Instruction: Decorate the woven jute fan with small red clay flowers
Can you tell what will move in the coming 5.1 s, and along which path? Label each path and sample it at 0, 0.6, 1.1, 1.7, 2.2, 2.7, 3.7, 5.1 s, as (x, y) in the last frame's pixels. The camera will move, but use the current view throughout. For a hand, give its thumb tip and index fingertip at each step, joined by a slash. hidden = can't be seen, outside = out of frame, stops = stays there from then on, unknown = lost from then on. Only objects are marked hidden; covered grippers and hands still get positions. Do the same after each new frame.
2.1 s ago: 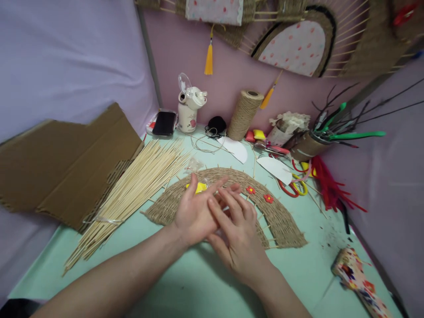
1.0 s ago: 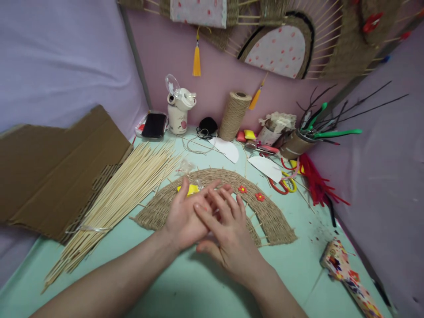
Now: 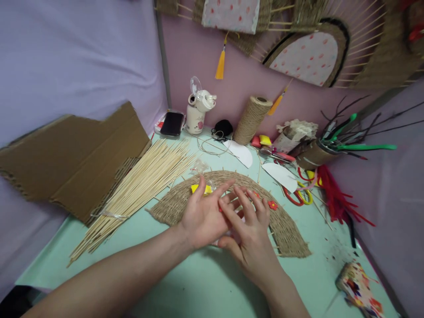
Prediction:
small red clay petal: hidden (222, 203) (212, 216) hidden hidden (217, 210) (214, 218) (247, 176)
left hand: (207, 176)/(235, 180) (207, 177)/(235, 181) (208, 179)/(238, 184) (205, 176)/(236, 181) (204, 174)/(235, 180) (205, 175)/(235, 179) (207, 176)/(237, 183) (217, 183)/(229, 187)
right hand: (213, 242)/(216, 203) (217, 244)/(224, 197) (221, 250)/(223, 201) (211, 256)/(209, 210) (214, 248)/(213, 208) (214, 243)/(213, 209) (224, 220)/(217, 213) (249, 175)/(244, 174)

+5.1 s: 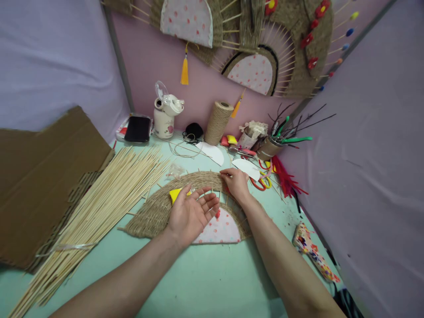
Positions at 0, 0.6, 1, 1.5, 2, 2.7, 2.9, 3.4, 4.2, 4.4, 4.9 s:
red clay lump: (218, 215) (218, 215) (218, 215) (218, 215) (218, 215) (218, 215) (218, 215) (218, 215) (223, 210) (222, 210) (224, 207)
right hand: (222, 173)/(219, 173) (219, 173)/(215, 174) (217, 172)/(213, 175) (218, 173)/(213, 175) (222, 173)/(214, 173) (221, 177)/(213, 173) (221, 177)/(213, 174) (233, 182)/(227, 178) (222, 213)/(216, 214) (222, 214)/(219, 214) (227, 211)/(222, 210)

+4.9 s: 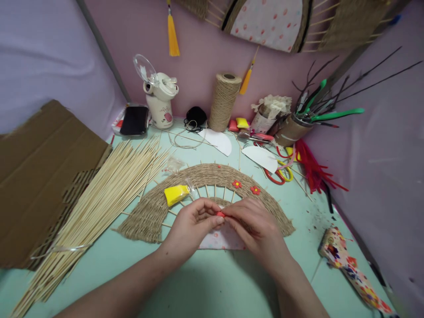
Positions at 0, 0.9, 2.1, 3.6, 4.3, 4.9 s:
red clay lump: (221, 215) (230, 210) (216, 227) (214, 228) (214, 228) hidden
small red clay petal: hidden hidden hidden (208, 201) (200, 212) (195, 215)
left hand: (225, 218)/(221, 212) (220, 233)/(229, 232) (212, 196)/(208, 200) (206, 198)/(210, 199) (190, 186)/(213, 185) (183, 182)/(212, 180)
right hand: (226, 217)/(220, 216) (232, 210)/(232, 211) (222, 222)/(216, 226) (224, 233)/(214, 234) (207, 233)/(204, 206) (188, 277)/(183, 220)

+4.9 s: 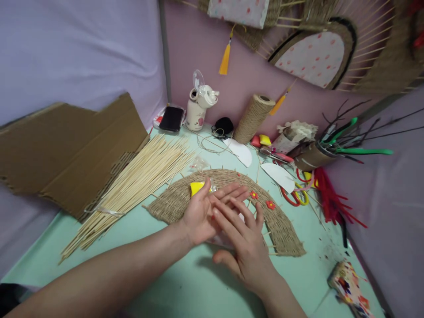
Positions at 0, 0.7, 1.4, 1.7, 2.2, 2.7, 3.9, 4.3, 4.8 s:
small red clay petal: (220, 208) (215, 210) (216, 210) (215, 209) (215, 207) (215, 205) hidden (255, 200) (239, 176)
left hand: (214, 178)/(238, 182) (205, 173)/(233, 176) (206, 174)/(234, 178) (205, 173)/(234, 176) (205, 171)/(234, 176) (203, 171)/(232, 175) (214, 181)/(245, 195) (216, 181)/(244, 194) (222, 183)/(243, 196)
right hand: (211, 258)/(213, 209) (210, 257)/(213, 208) (209, 254)/(213, 205) (208, 254)/(212, 207) (208, 256)/(209, 208) (210, 251)/(212, 205) (223, 220)/(216, 215) (257, 201)/(253, 199) (241, 172)/(239, 172)

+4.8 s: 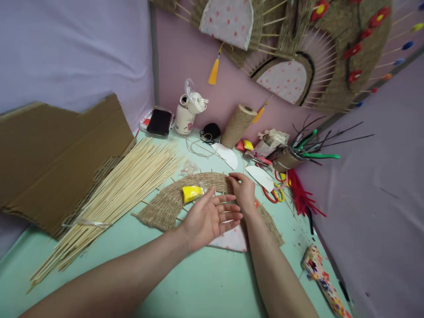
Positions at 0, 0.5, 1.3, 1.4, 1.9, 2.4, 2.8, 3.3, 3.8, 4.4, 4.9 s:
red clay lump: hidden hidden hidden hidden hidden hidden hidden (228, 225) (231, 224) (239, 213) (238, 214)
left hand: (214, 186)/(234, 197) (218, 190)/(234, 200) (218, 191)/(234, 201) (217, 192)/(234, 201) (218, 192)/(235, 201) (218, 191)/(235, 201) (218, 192)/(235, 202) (219, 190)/(229, 198) (223, 201)/(223, 197) (237, 210)/(231, 207) (237, 212)/(230, 208)
right hand: (229, 175)/(227, 175) (228, 176)/(225, 178) (234, 176)/(228, 173) (234, 179)/(226, 175) (233, 183)/(224, 178) (236, 183)/(228, 174) (232, 184)/(224, 178) (250, 185)/(242, 177) (231, 226)/(227, 226) (234, 213)/(229, 211) (235, 213)/(232, 215)

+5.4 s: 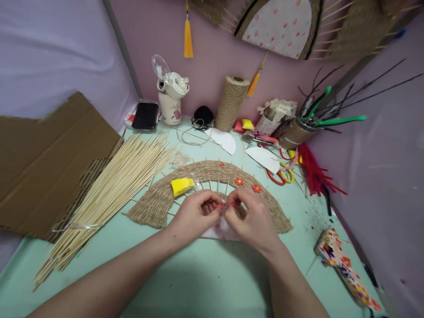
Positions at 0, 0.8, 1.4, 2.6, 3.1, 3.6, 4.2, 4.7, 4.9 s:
red clay lump: (219, 208) (215, 219) hidden hidden hidden hidden hidden hidden hidden
small red clay petal: (227, 206) (229, 196) (197, 212) hidden hidden hidden hidden hidden hidden
left hand: (220, 210)/(225, 207) (214, 187)/(220, 190) (187, 171)/(211, 176) (175, 167)/(207, 170) (176, 167)/(205, 169) (181, 168)/(214, 174) (180, 168)/(212, 172) (179, 167)/(210, 171) (177, 167)/(208, 169)
right hand: (232, 206)/(231, 208) (228, 197)/(228, 198) (203, 212)/(197, 208) (198, 221)/(189, 200) (196, 222)/(188, 202) (199, 220)/(192, 197) (198, 221)/(188, 207) (193, 224)/(189, 201) (193, 223)/(190, 202)

